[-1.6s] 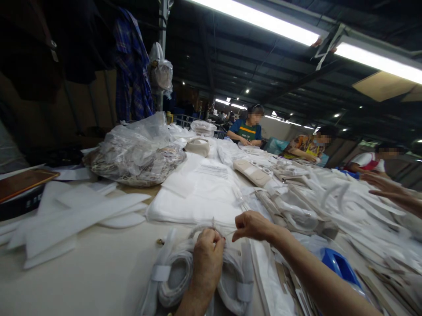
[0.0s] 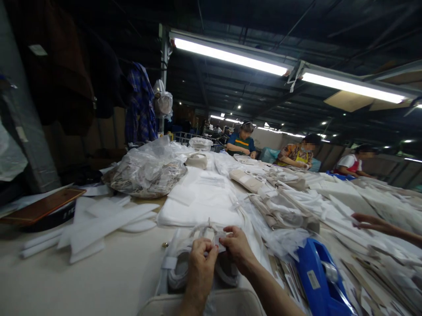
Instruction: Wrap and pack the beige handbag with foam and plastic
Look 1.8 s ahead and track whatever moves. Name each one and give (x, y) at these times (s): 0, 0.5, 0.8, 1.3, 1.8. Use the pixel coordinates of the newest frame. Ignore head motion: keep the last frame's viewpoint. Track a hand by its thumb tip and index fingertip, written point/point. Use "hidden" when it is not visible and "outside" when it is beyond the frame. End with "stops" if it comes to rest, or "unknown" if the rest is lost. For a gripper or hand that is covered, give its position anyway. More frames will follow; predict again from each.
clear plastic bag: (211, 298) (203, 289) (199, 284) (203, 302) (202, 272)
left hand: (215, 246)/(216, 253) (221, 251)/(226, 253) (229, 275)/(233, 249) (209, 247)/(213, 258) (205, 261)/(209, 267)
right hand: (221, 241)/(223, 231) (215, 235)/(218, 229) (217, 237)/(218, 230) (221, 232)/(220, 224) (218, 231)/(214, 231)

